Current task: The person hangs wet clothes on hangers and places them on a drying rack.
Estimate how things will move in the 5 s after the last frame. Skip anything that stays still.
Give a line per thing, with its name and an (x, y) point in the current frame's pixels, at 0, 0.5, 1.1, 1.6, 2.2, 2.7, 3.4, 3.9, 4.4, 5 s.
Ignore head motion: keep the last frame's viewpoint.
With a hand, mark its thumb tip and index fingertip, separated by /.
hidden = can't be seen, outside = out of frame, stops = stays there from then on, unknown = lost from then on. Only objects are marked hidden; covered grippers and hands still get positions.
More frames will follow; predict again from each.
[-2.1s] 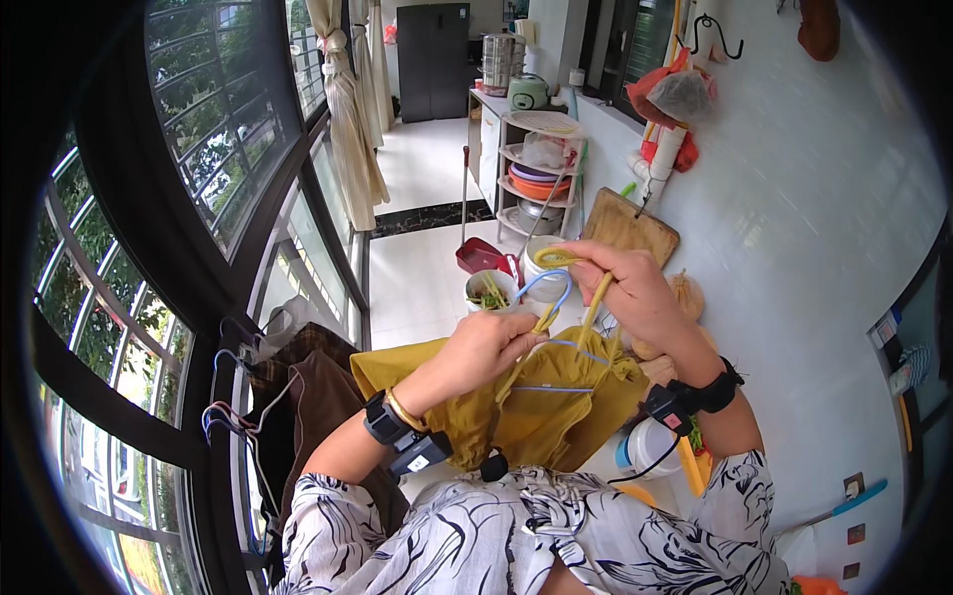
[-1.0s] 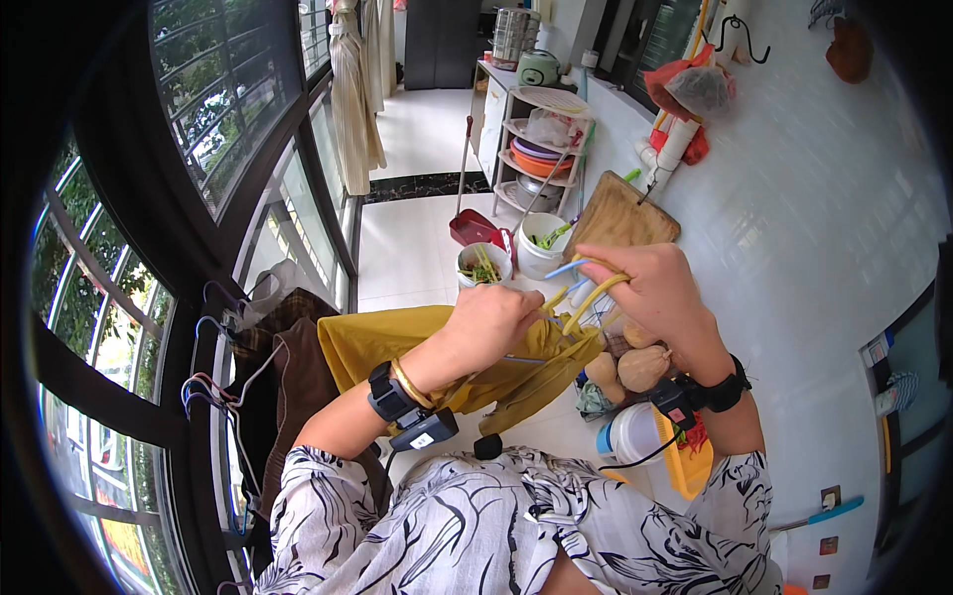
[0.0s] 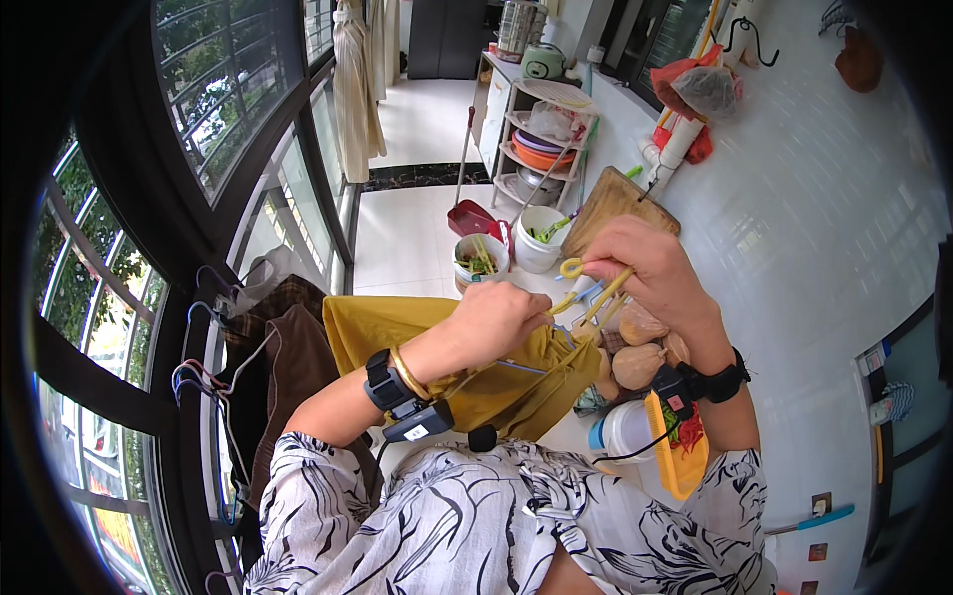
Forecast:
mustard yellow shorts: (469, 372) (469, 370) (486, 351) (493, 321) (430, 382) (313, 445) (305, 420) (316, 392) (316, 392) hidden
light blue hanger: (539, 339) (536, 341) (545, 290) (528, 228) (381, 336) (247, 389) (244, 362) (258, 367) hidden hidden
left hand: (539, 318)/(533, 309) (547, 317)/(537, 311) (525, 263)/(518, 260) (490, 193)/(490, 184) (331, 458)/(326, 461) (249, 475)/(250, 478) (249, 450)/(242, 449) (270, 469)/(244, 449) (458, 324)/(463, 316) (650, 505)/(655, 510)
right hand: (591, 270)/(596, 255) (577, 288)/(577, 271) (602, 311)/(593, 237) (637, 261)/(628, 260) (501, 256)/(498, 258) (298, 298)/(306, 300) (305, 268)/(309, 270) (347, 298)/(335, 266) (587, 362)/(587, 350) outside

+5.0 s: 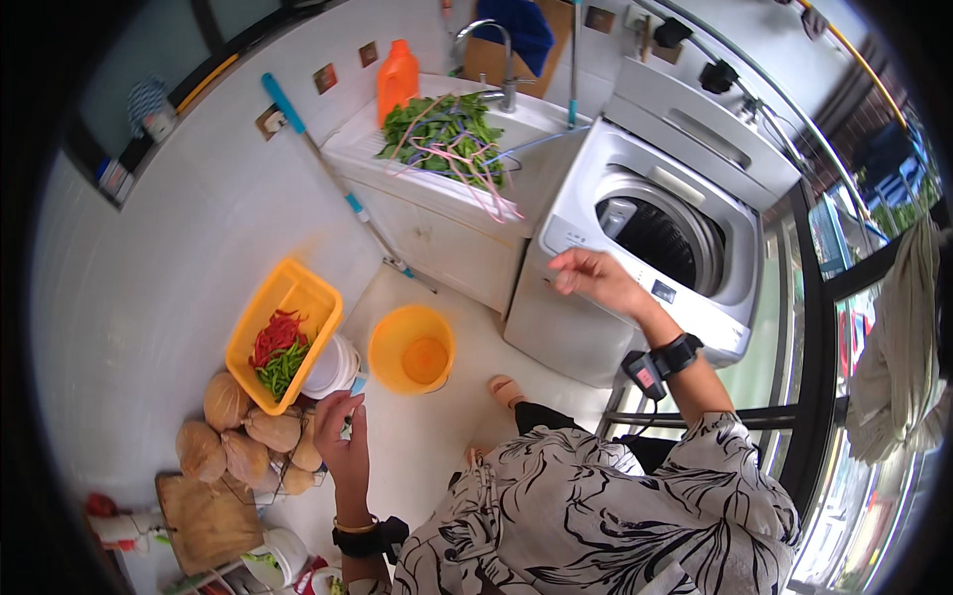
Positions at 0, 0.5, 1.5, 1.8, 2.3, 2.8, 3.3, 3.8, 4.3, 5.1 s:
black shorts with white stripes: hidden hidden (640, 326) (630, 316) (626, 281) (626, 109) (328, 261) (331, 393) (345, 338) (374, 297)
left hand: (359, 406)/(359, 396) (491, 259)/(498, 249) (561, 253)/(564, 241) (562, 252)/(566, 241) (569, 247)/(575, 239) (576, 238)/(569, 173) (286, 233)/(321, 211) (261, 353)/(280, 338) (311, 374)/(314, 363) (340, 328)/(346, 334)
right hand: (563, 276)/(552, 265) (652, 127)/(647, 123) (609, 337)/(630, 328) (629, 339)/(640, 334) (646, 275)/(642, 271) (685, 57)/(652, 51) (387, 163)/(363, 145) (323, 333)/(320, 338) (323, 317)/(320, 316) (442, 120)/(450, 123)

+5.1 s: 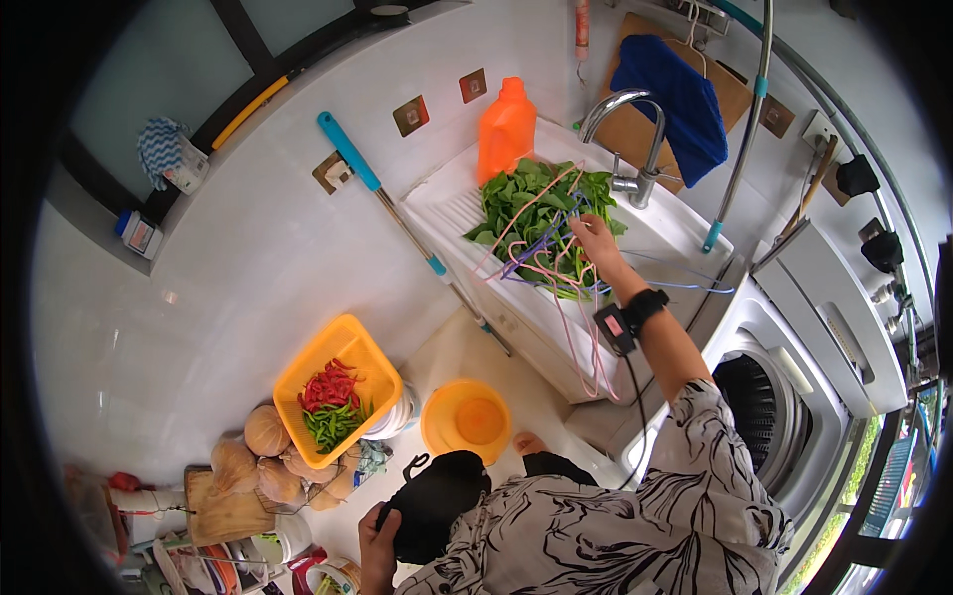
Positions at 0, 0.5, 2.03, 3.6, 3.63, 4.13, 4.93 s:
black shorts with white stripes: (436, 503) (437, 498) (431, 504) (375, 582) (372, 587) outside outside
pale pink hanger: (539, 235) (531, 231) (538, 202) (342, 549) (339, 551) outside outside
left hand: (396, 505)/(401, 511) (399, 507)/(404, 518) (391, 496)/(396, 493) outside outside outside/(390, 592) outside/(404, 592)
right hand: (566, 219)/(574, 218) (568, 221)/(579, 196) (634, 281)/(620, 238) (339, 557)/(343, 544) (339, 559)/(342, 548) outside outside

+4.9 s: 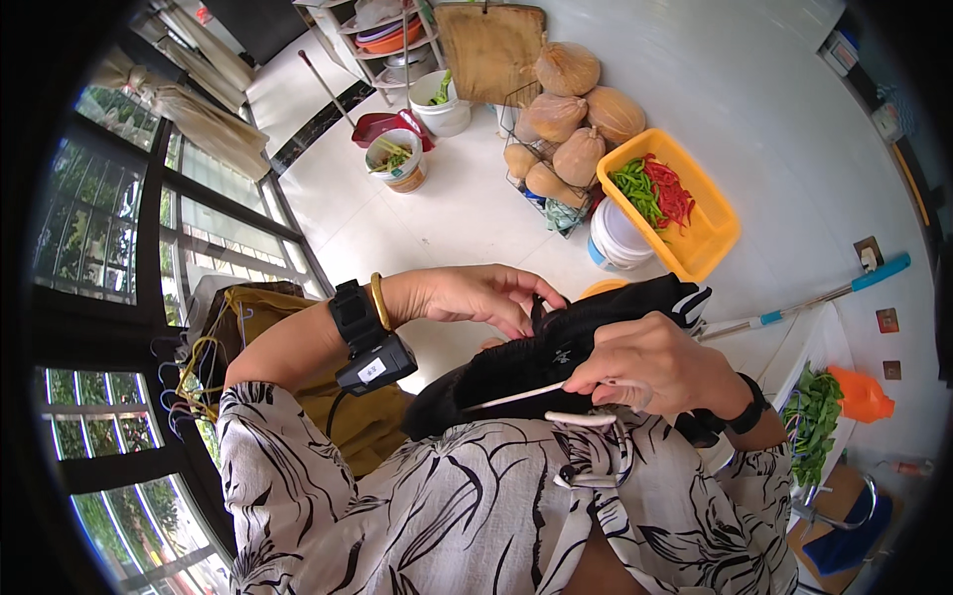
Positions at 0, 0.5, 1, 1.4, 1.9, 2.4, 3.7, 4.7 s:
black shorts with white stripes: (543, 364) (540, 354) (569, 331) (578, 305) (566, 289) (586, 255) (322, 484) (295, 485)
pale pink hanger: (566, 394) (564, 351) (585, 296) (574, 284) (571, 260) (597, 209) (265, 433) (208, 437)
left hand: (535, 318)/(560, 306) (543, 255)/(540, 252) (567, 212)/(564, 207) (555, 152)/(547, 151) (547, 149)/(541, 149) (515, 266)/(520, 172) (324, 515)/(328, 516) outside
right hand: (585, 408)/(579, 387) (597, 350)/(594, 350) (622, 266)/(616, 293) (595, 264)/(603, 276) (579, 245)/(586, 252) (593, 206)/(584, 212) (268, 425)/(265, 405) (225, 448)/(223, 432)

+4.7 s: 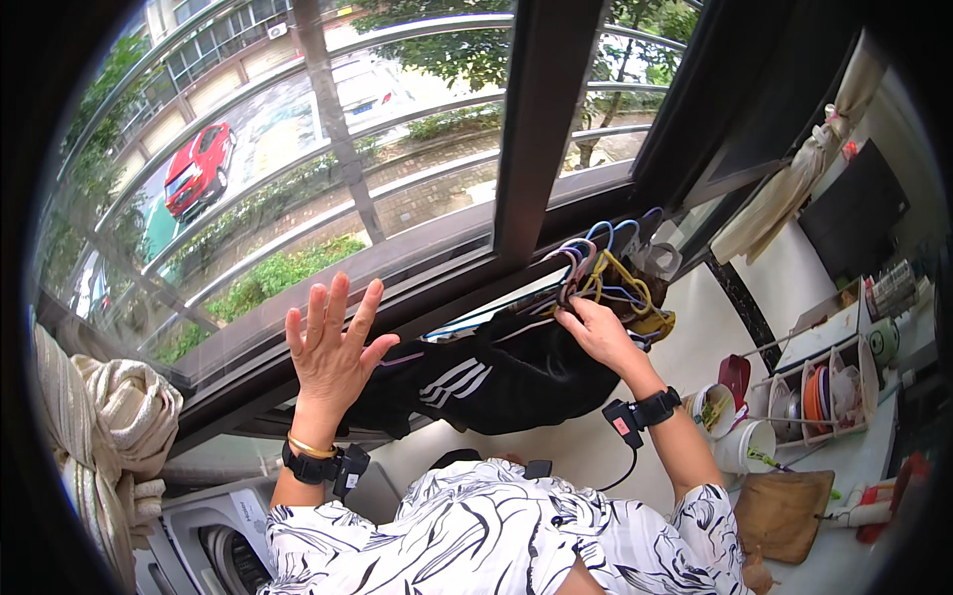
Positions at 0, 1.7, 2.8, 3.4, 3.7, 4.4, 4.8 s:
black trousers with white lining: hidden outside (351, 524) (332, 581) hidden outside outside
left hand: (393, 334)/(375, 284) outside outside outside outside unknown

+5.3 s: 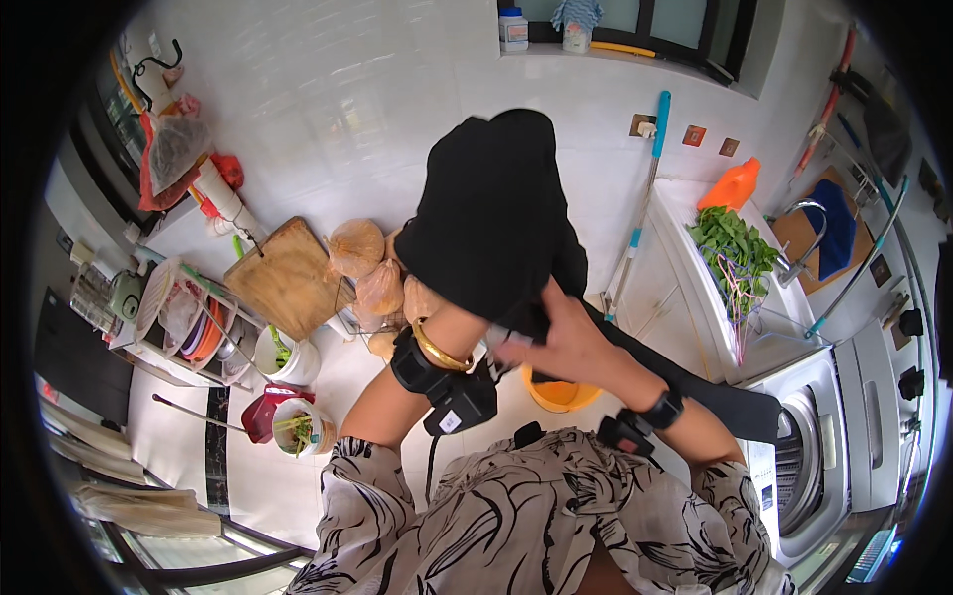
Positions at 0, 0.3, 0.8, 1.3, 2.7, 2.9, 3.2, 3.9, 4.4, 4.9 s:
black trousers with white lining: (499, 231) (493, 284) (405, 298) (394, 401) (486, 354) (488, 360) (467, 372) (414, 411) (417, 360) (385, 324)
pink hanger: (736, 305) (736, 305) (736, 305) (736, 305) (796, 311) (796, 308) (789, 289) (700, 235) (640, 199) (346, 452)
right hand: (501, 342)/(513, 266) (552, 179)/(535, 159) (317, 164)/(298, 162) (584, 332)/(572, 300) (806, 310)/(805, 307) (811, 314)/(808, 310) (812, 314)/(806, 305) (723, 271)/(718, 258) (676, 215)/(667, 205) (473, 309)/(464, 331)

